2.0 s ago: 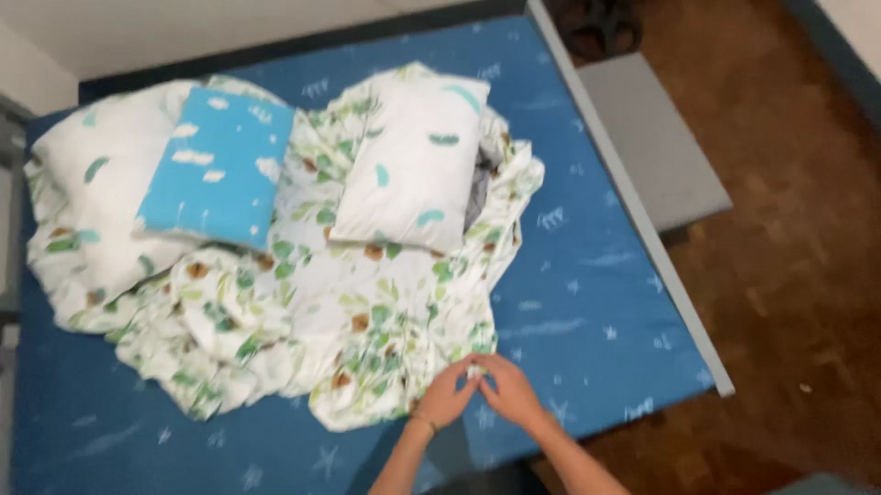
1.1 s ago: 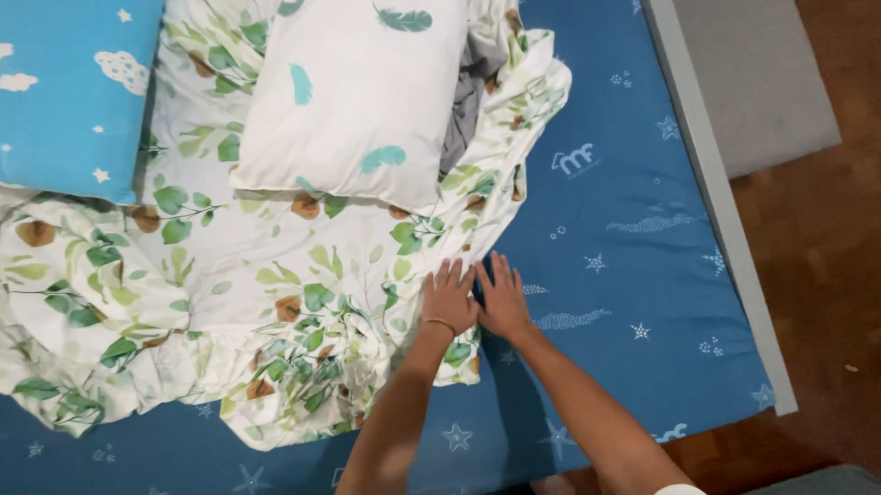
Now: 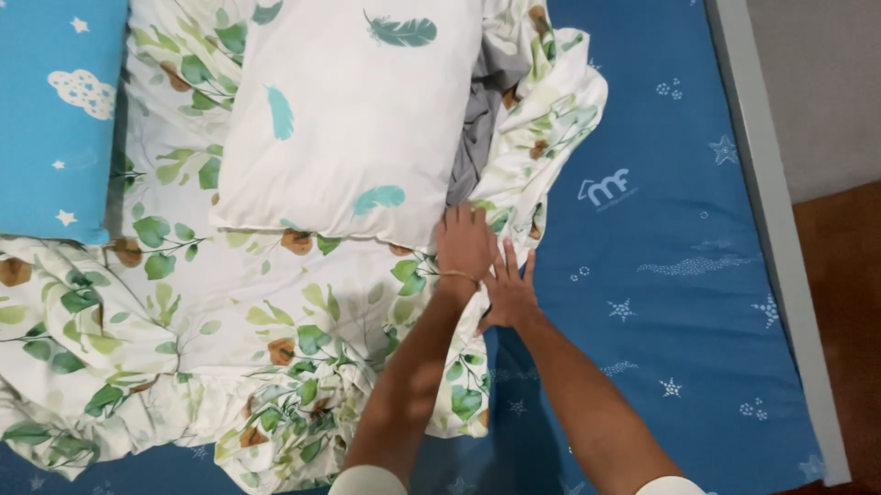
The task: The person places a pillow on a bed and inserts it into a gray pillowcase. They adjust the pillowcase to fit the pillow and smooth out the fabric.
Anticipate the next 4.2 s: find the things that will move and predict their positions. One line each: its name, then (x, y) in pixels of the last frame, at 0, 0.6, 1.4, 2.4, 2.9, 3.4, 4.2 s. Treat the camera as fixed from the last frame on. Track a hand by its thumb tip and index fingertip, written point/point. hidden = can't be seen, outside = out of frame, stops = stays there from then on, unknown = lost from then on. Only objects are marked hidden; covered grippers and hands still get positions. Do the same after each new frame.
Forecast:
gray pillowcase: (476, 135) (476, 129) (468, 140) (444, 361) (353, 448) outside outside
left hand: (488, 230)/(480, 214) (458, 210)/(460, 205) (446, 177)/(443, 177) (455, 440)/(453, 438) (297, 434)/(301, 432) outside outside
right hand: (480, 330)/(483, 264) (487, 329)/(480, 258) (478, 342)/(472, 262) (463, 410)/(476, 353) (411, 438)/(408, 423) outside/(287, 494) outside

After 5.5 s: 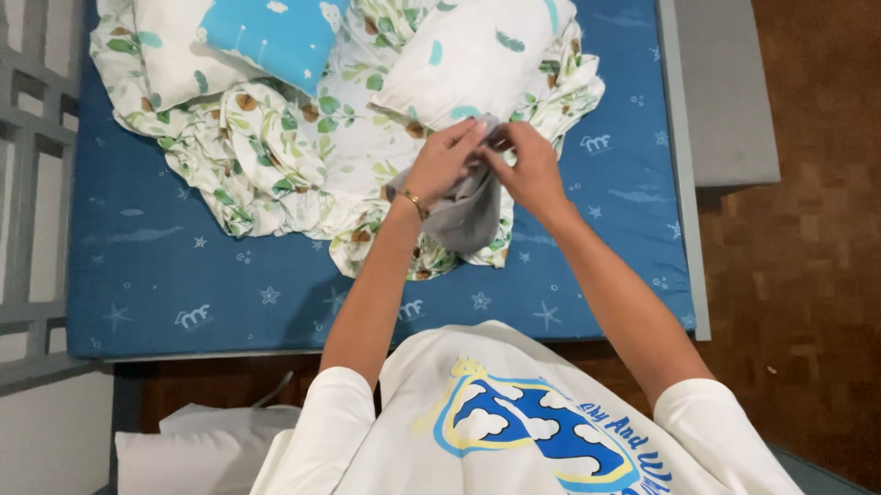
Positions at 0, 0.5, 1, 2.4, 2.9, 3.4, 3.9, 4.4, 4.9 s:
gray pillowcase: (465, 209) (472, 185) (459, 184) (402, 139) (392, 165) (393, 135) (381, 164) (368, 219) (358, 199)
left hand: (479, 131)/(479, 124) (457, 150)/(454, 105) (436, 135)/(445, 112) (246, 74)/(268, 70) (286, 164)/(299, 162) (277, 65)/(293, 79) (269, 122)/(280, 117) (235, 153)/(229, 157) (214, 133)/(229, 127)
right hand: (480, 150)/(491, 136) (504, 116)/(485, 114) (503, 131)/(495, 106) (565, 63)/(563, 55) (580, 95)/(570, 82) (572, 49)/(580, 28) (560, 62)/(557, 51) (494, 132)/(488, 132) (468, 80)/(467, 71)

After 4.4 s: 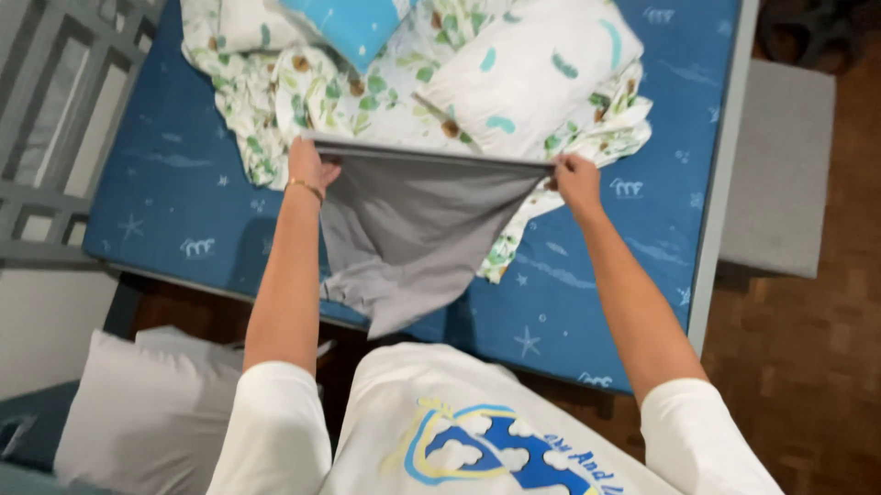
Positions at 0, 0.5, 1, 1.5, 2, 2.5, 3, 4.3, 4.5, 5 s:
gray pillowcase: (413, 220) (403, 190) outside (369, 158) (356, 163) (357, 173) (362, 175) (353, 190) stops
blue cloud-print pillow: (351, 23) (351, 23) (351, 23) (351, 23) (351, 23) (351, 23) (351, 23) (395, 42) (414, 63) (438, 82)
left hand: (307, 127)/(299, 129) (292, 103)/(306, 102) outside (326, 188)/(322, 194) (376, 229)/(372, 229) (418, 236)/(410, 211) (426, 219)/(421, 197) (426, 231)/(421, 213) (432, 237)/(420, 209) (398, 200)/(390, 199)
right hand: (557, 167)/(551, 165) (545, 110)/(545, 102) outside (509, 160)/(506, 160) (491, 189)/(489, 180) (442, 220)/(449, 211) (429, 183)/(429, 175) (446, 139)/(444, 146) (473, 158)/(476, 166) (489, 191)/(489, 197)

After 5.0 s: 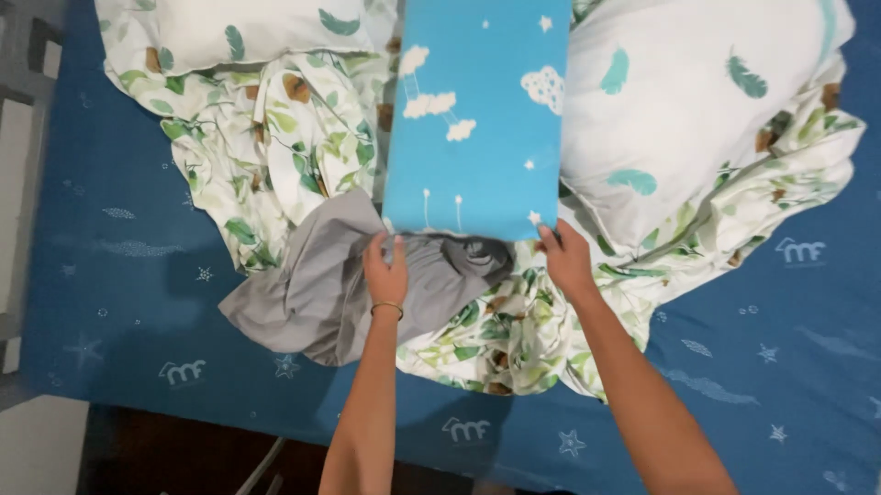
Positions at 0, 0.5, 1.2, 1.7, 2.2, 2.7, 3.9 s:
gray pillowcase: (337, 282) (337, 282) (337, 282) (337, 282) (314, 271) (314, 255) (303, 250)
blue cloud-print pillow: (478, 110) (531, 207) (540, 298) (520, 347) (526, 334) (524, 316) (519, 304)
left hand: (401, 240)/(388, 234) (465, 297)/(438, 290) (490, 317)/(435, 287) (483, 366)/(445, 329) (429, 275)/(424, 276) (415, 233)/(407, 236) (398, 238)/(391, 237)
right hand: (541, 228)/(539, 233) (620, 302)/(614, 300) (578, 296)/(604, 281) (554, 311)/(564, 318) (553, 291)/(591, 269) (547, 300)/(584, 267) (527, 278)/(534, 248)

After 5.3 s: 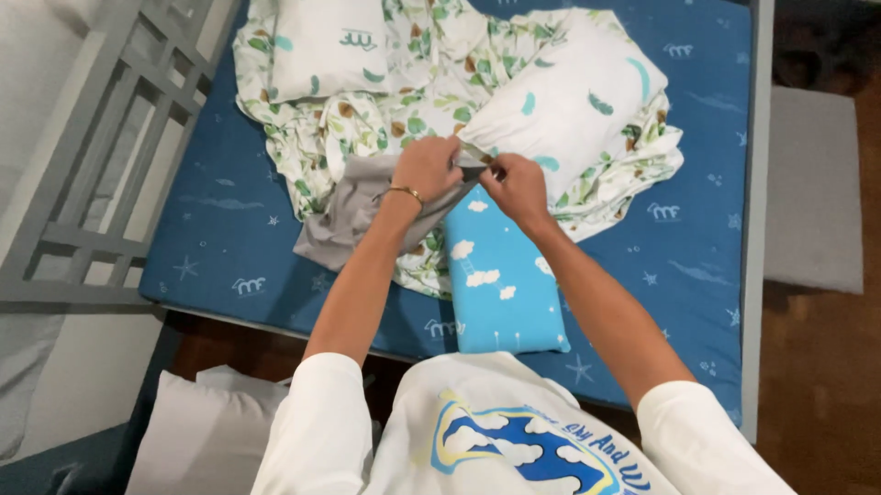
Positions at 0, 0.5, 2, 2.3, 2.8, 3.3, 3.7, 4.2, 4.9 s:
gray pillowcase: (361, 209) (383, 218) (445, 183) (450, 191) (439, 175) (451, 186) (459, 183) (470, 166) (487, 169)
left hand: (457, 168)/(449, 159) (477, 164)/(470, 156) (397, 169)/(378, 183) (400, 197)/(406, 181) (330, 162)/(334, 166) (353, 171)/(361, 159) (358, 162)/(354, 162) (381, 153)/(381, 143) (401, 169)/(390, 165)
right hand: (486, 173)/(491, 174) (482, 171)/(486, 137) (575, 106)/(574, 88) (566, 99)/(563, 88) (591, 83)/(589, 73) (588, 125)/(585, 124) (581, 139)/(580, 135) (644, 123)/(647, 116) (645, 97)/(659, 91)

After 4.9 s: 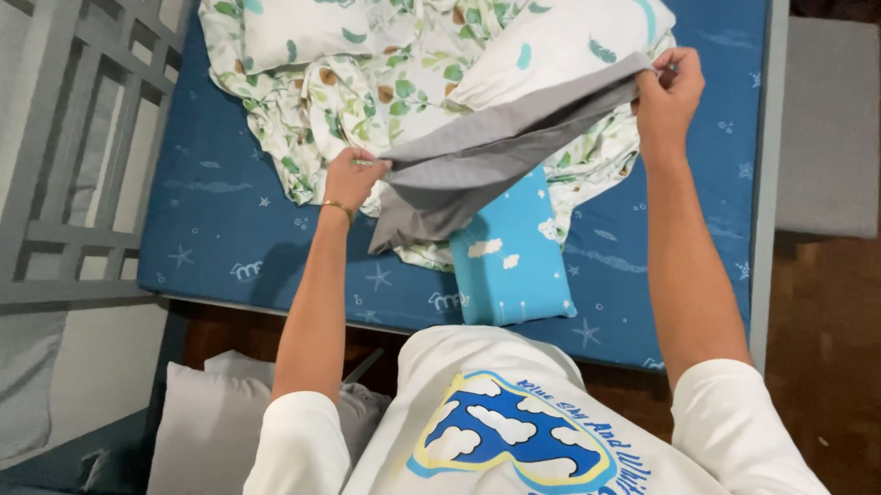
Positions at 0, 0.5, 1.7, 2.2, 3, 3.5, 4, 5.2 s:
gray pillowcase: (475, 162) (460, 161) (477, 214) (465, 212) (456, 208) (472, 178) (475, 183) (411, 180)
left hand: (383, 166)/(371, 162) (333, 132)/(345, 155) (509, 149)/(509, 133) (490, 131)/(481, 129) (446, 167)/(443, 153) (449, 210)/(423, 204) (397, 186)/(392, 193) (291, 137)/(306, 138)
right hand: (644, 73)/(659, 66) (617, 101)/(622, 99) (539, 112)/(540, 106) (515, 123)/(531, 120) (513, 153)/(519, 142) (566, 74)/(566, 67) (634, 57)/(644, 61) (559, 150)/(559, 159)

